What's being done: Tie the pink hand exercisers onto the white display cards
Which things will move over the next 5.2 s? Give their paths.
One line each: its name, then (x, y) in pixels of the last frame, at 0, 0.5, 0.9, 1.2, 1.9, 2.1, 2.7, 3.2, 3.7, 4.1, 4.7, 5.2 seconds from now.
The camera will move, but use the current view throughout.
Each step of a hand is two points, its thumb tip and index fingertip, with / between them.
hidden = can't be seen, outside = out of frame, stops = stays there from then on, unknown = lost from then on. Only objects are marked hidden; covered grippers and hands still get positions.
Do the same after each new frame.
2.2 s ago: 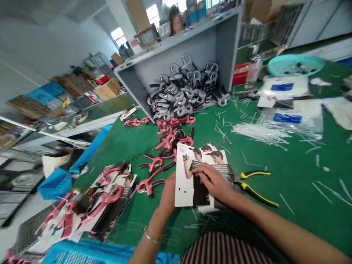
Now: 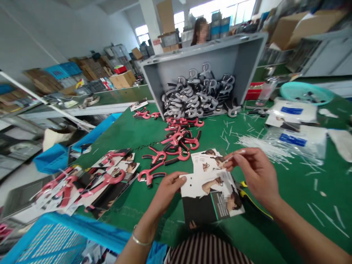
white display card: (210, 197) (210, 195) (214, 194) (216, 190) (217, 195) (218, 198) (217, 202) (216, 205) (214, 211) (209, 190) (207, 180) (207, 180)
white zip tie: (233, 157) (206, 174) (204, 165) (206, 162) (200, 170) (198, 174) (199, 178) (198, 179) (190, 184) (184, 182) (191, 194) (191, 194)
left hand: (187, 178)/(190, 176) (192, 177)/(195, 175) (193, 168)/(198, 174) (193, 185)/(194, 183) (196, 182)/(202, 183) (195, 184)/(201, 185) (193, 188)/(199, 185) (196, 190)/(201, 190) (187, 186)/(190, 183) (183, 187)/(181, 188) (175, 193)/(175, 194) (146, 183)/(146, 186)
right hand: (233, 157)/(235, 156) (218, 176)/(215, 170) (205, 169)/(204, 170) (206, 164)/(206, 166) (202, 170)/(200, 171) (201, 175)/(198, 175) (201, 177)/(199, 179) (200, 179)/(198, 181) (194, 198)/(195, 196) (224, 169)/(220, 164) (229, 185)/(224, 182) (228, 184)/(225, 180)

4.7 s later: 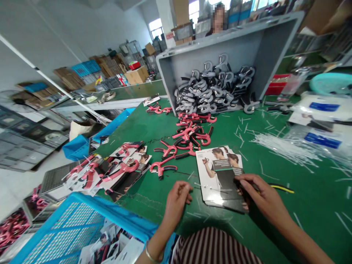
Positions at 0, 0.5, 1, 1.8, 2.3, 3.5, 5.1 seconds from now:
pink hand exerciser: (161, 166) (159, 169) (164, 172) (208, 168) (218, 174) (219, 170) (216, 170)
left hand: (186, 185)/(186, 187) (158, 174)/(158, 177) (171, 176)/(164, 175) (197, 170)/(196, 167) (205, 164)/(209, 164) (217, 169)/(221, 167) unknown
right hand: (244, 183)/(238, 179) (243, 181)/(239, 177) (219, 200)/(213, 199) (231, 169)/(230, 177) (231, 182)/(229, 181) (219, 175)/(214, 172) (215, 153)/(213, 146)

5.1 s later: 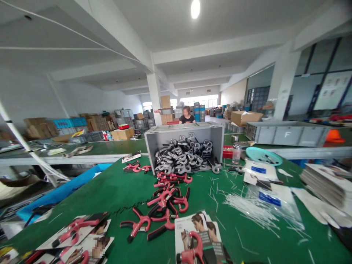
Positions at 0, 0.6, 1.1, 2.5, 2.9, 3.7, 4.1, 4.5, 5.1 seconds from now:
white display card: (194, 243) (194, 243) (194, 243) (194, 243) (194, 243) (193, 253) (185, 256) (196, 259) (196, 255)
pink hand exerciser: (194, 252) (194, 246) (196, 262) (196, 260) (196, 259) (193, 249) (189, 259) (199, 258) (197, 253)
yellow-handled cutting pliers: outside outside outside outside outside outside outside outside (216, 258)
right hand: (191, 224)/(188, 215) (206, 234)/(193, 226) outside outside outside outside outside outside outside/(210, 239)

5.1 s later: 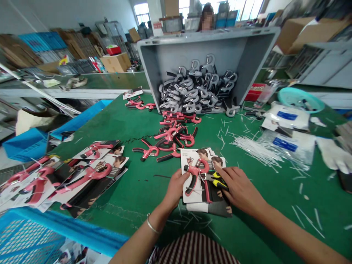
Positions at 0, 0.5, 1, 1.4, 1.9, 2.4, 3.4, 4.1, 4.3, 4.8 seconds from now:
white display card: (199, 175) (194, 173) (167, 150) (171, 152) (151, 152) (87, 158) stops
pink hand exerciser: (199, 173) (194, 170) (173, 149) (178, 151) (158, 150) (91, 152) stops
yellow-handled cutting pliers: (219, 180) (215, 203) (203, 182) (203, 183) (224, 181) (241, 180) (246, 185) stops
white display card: (217, 202) (217, 202) (217, 202) (217, 202) (217, 202) (217, 202) (204, 179) (190, 182) (185, 182) (187, 181)
white zip tie: (191, 190) (183, 186) (178, 172) (182, 175) hidden hidden hidden hidden hidden hidden
white zip tie: hidden hidden hidden hidden hidden hidden (257, 150) (218, 153) (197, 164) (191, 172)
left hand: (191, 172)/(193, 171) (186, 169)/(188, 169) (165, 162)/(166, 160) (168, 164)/(167, 159) (137, 156)/(138, 153) (140, 160)/(142, 156) (192, 173)/(188, 172) (180, 177)/(178, 173) (174, 175)/(173, 171) (179, 180)/(179, 172)
right hand: (222, 186)/(215, 168) (220, 200)/(212, 197) (200, 188)/(199, 172) (199, 186)/(198, 177) unknown

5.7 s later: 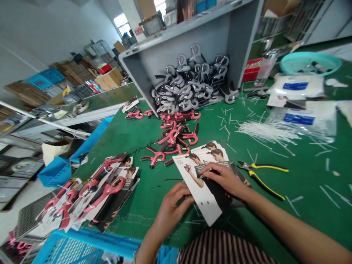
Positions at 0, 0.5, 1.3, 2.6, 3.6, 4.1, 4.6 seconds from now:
white display card: (202, 186) (203, 186) (203, 185) (204, 184) (208, 188) (210, 197) (212, 189)
white zip tie: (200, 174) (201, 176) (201, 176) (205, 188) hidden hidden hidden
white zip tie: hidden hidden hidden hidden (249, 153) (224, 163) (214, 156)
left hand: (193, 198)/(199, 196) (198, 190)/(202, 190) (199, 190)/(203, 190) (198, 181)/(196, 173) (186, 178)/(186, 172) (187, 179)/(189, 174) (191, 170)/(194, 167)
right hand: (204, 173)/(201, 175) (206, 174)/(201, 175) (209, 173)/(203, 176) (254, 152)/(252, 151) (254, 140)/(249, 141) (228, 146)/(227, 150) (220, 156)/(216, 154)

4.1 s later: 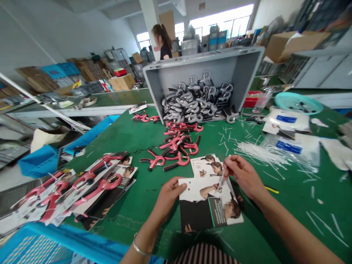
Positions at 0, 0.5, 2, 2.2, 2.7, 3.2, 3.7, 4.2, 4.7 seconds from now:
white display card: (208, 203) (210, 195) (207, 188) (204, 192) (201, 197) (205, 204) (203, 203) (201, 188) (206, 190)
pink hand exerciser: (180, 161) (180, 161) (180, 161) (180, 161) (180, 161) (180, 161) (180, 161) (178, 163) (175, 169)
white zip tie: (223, 175) (216, 165) (195, 171) (191, 173) (188, 176) (190, 184) (184, 183) (198, 196) (200, 197)
left hand: (188, 184)/(189, 180) (192, 176)/(195, 174) (184, 205)/(193, 201) (178, 202)/(186, 195) (181, 190)/(187, 187) (188, 193)/(192, 191) (184, 187)/(185, 183) (192, 189)/(189, 185) (195, 192)/(191, 188)
right hand: (229, 159)/(227, 163) (222, 166)/(218, 164) (198, 169)/(196, 171) (194, 172)/(192, 173) (192, 175)/(189, 176) (194, 186)/(190, 185) (190, 192)/(190, 193) (180, 161)/(179, 163) (171, 166)/(174, 169)

